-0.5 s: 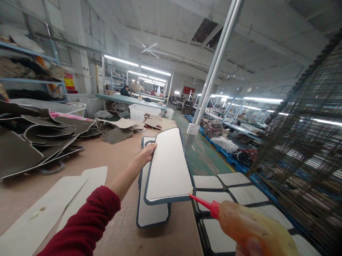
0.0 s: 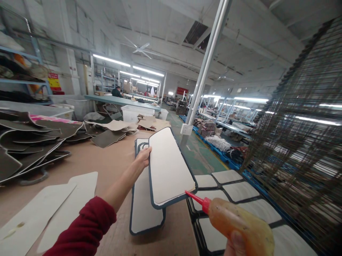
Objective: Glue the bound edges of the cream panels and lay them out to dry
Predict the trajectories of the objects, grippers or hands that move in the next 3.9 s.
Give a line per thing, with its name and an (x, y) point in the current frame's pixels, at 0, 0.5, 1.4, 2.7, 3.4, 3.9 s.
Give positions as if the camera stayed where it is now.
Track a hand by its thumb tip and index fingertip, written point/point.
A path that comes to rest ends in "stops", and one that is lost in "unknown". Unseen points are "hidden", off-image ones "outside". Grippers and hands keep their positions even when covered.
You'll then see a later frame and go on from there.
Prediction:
glue squeeze bottle with red nozzle: hidden hidden (235, 185) (233, 187) (229, 196) (228, 203)
cream panel with dark bound edge: (169, 166) (167, 174) (148, 199) (150, 198) (153, 196) (156, 193)
left hand: (155, 148)/(155, 146) (157, 144)/(153, 146) (161, 157)/(157, 157) (164, 156)/(159, 156) (163, 154)/(159, 154) (164, 149)/(158, 152)

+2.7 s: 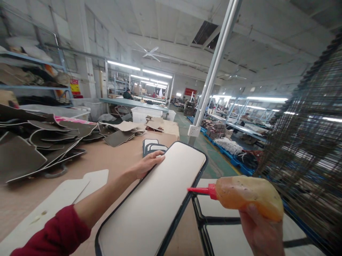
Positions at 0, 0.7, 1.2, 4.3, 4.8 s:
glue squeeze bottle with red nozzle: (244, 195) (240, 204) (238, 212) hidden (225, 221)
cream panel with dark bound edge: (155, 199) (158, 197) (161, 195) (158, 209) (155, 201)
left hand: (170, 158)/(165, 157) (169, 155)/(165, 156) (170, 151)/(164, 153) (163, 189)/(163, 183) (167, 187)/(173, 181)
right hand: (241, 199)/(257, 186) (239, 209)/(247, 192) (233, 217)/(237, 199) unknown

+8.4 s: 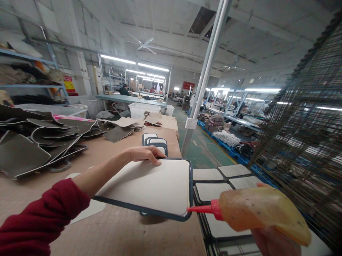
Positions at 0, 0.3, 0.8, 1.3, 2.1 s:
cream panel with dark bound edge: (147, 185) (146, 183) (147, 182) (151, 186) (163, 186)
left hand: (162, 167)/(169, 169) (163, 166)/(170, 167) (162, 165)/(168, 165) (165, 164)/(171, 163) (170, 167)/(174, 163)
right hand: (250, 213)/(255, 186) (254, 209)/(260, 189) (249, 211)/(259, 191) (247, 208)/(261, 202) unknown

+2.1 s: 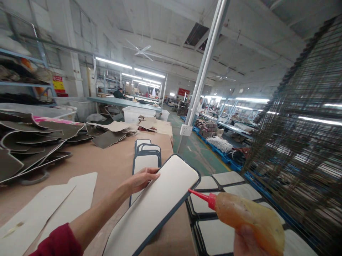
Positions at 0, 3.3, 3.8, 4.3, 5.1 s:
glue squeeze bottle with red nozzle: hidden hidden hidden (234, 208) (257, 209)
cream panel with dark bound edge: (155, 203) (166, 180) (166, 181) (161, 191) (164, 210)
left hand: (163, 180)/(168, 175) (173, 151)/(166, 153) (175, 151)/(165, 153) (171, 161)/(168, 160) (173, 189)/(174, 179)

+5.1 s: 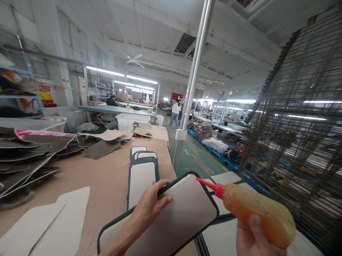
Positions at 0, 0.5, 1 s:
glue squeeze bottle with red nozzle: (254, 210) (264, 204) (249, 212)
cream panel with dark bound edge: (163, 222) (148, 227) (148, 229)
left hand: (171, 198)/(172, 186) (159, 199)/(162, 195) (162, 198)/(165, 192)
right hand: (248, 207)/(263, 209) (261, 203)/(268, 190) (243, 210)/(252, 205)

